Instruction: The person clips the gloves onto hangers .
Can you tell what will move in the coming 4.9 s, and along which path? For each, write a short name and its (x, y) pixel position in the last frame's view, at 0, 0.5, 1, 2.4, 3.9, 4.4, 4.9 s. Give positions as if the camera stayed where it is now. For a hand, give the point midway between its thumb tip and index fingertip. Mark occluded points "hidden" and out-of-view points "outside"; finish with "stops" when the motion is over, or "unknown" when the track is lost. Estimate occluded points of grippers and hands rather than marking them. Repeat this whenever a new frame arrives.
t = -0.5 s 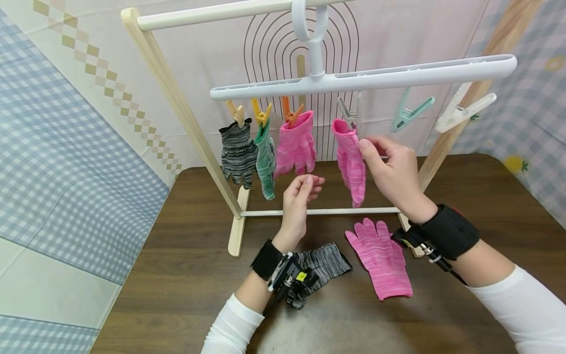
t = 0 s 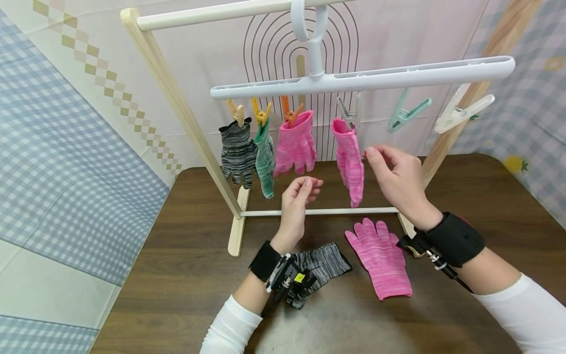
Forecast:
left hand: (315, 181) (314, 183) (311, 184) (310, 188) (313, 204) (321, 212) (326, 224)
right hand: (370, 152) (372, 160) (373, 170) (375, 192) (371, 212) (374, 218) (371, 220)

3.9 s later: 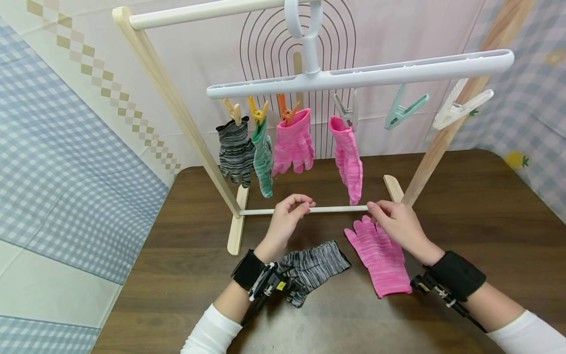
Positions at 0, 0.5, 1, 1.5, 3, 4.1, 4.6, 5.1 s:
left hand: (312, 202) (320, 210) (326, 222) (327, 229) (328, 246) (328, 250) stops
right hand: (370, 210) (373, 216) (370, 218) (369, 220) (372, 225) stops

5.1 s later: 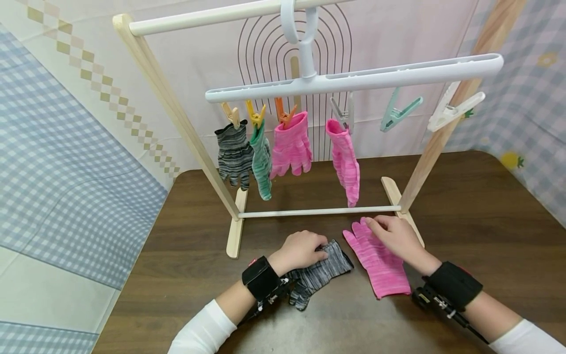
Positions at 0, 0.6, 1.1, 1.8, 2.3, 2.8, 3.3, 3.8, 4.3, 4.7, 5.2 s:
gray-black knit glove: (319, 271) (327, 266) (333, 261) (340, 253) (346, 246) (349, 241) (349, 240) (353, 236) (354, 231) (354, 224) (354, 213)
left hand: (327, 254) (335, 243) (337, 240) (340, 236) (341, 233) (342, 229) (341, 227) (345, 224) (344, 219) (345, 213) (343, 202)
right hand: (373, 228) (376, 225) (377, 225) (377, 223) (379, 218) (385, 206) (389, 196) (392, 177) (402, 166) (405, 162) (407, 153)

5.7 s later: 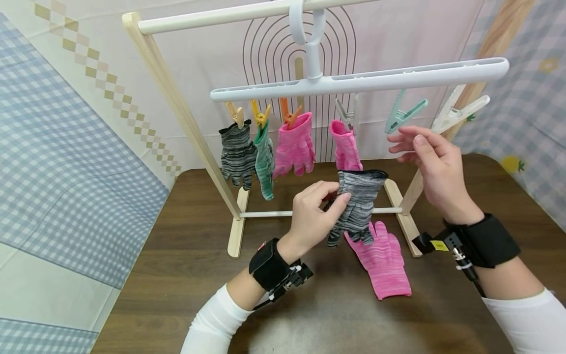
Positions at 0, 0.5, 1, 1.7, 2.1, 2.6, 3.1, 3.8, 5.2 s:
gray-black knit glove: (357, 206) (354, 198) (354, 200) (354, 199) (358, 195) (371, 183) (368, 181) (371, 180) (371, 174)
mint green clothespin: (402, 115) (404, 111) (402, 116) (405, 120) (406, 115) (406, 116) (407, 118) (405, 117) (394, 131)
left hand: (347, 195) (345, 188) (344, 188) (345, 188) (349, 184) (359, 173) stops
right hand: (407, 135) (414, 117) (405, 114) (413, 114) (419, 105) (423, 106) (422, 109) (422, 107) (403, 124)

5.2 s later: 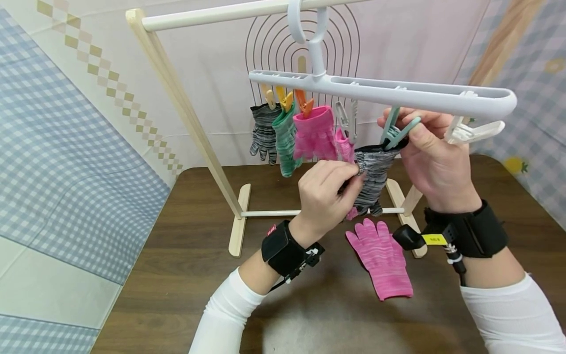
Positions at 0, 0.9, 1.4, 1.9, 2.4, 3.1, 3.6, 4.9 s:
white clothespin: (467, 133) (467, 133) (467, 133) (467, 133) (440, 137) (451, 128) (452, 128) (460, 131)
left hand: (362, 172) (348, 179) (340, 187) (335, 191) (332, 192) (332, 197) (340, 214) (361, 257)
right hand: (406, 126) (412, 137) (423, 147) (436, 144) (440, 138) (445, 132) (452, 132) (455, 130)

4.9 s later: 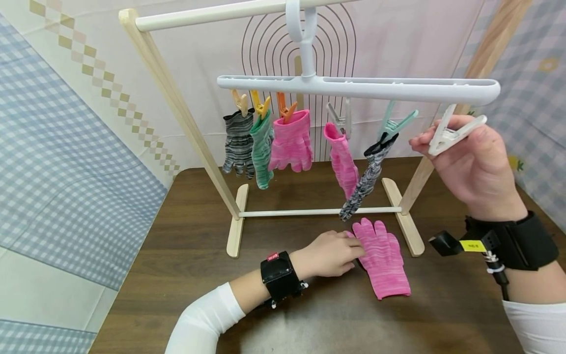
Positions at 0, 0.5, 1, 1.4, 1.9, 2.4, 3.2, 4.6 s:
pink knit glove: (380, 258) (380, 258) (380, 258) (380, 258) (380, 258) (383, 260) (371, 269) (378, 267)
left hand: (362, 260) (366, 265) (368, 266) (369, 266) (369, 267) (371, 270) (361, 272) (366, 263)

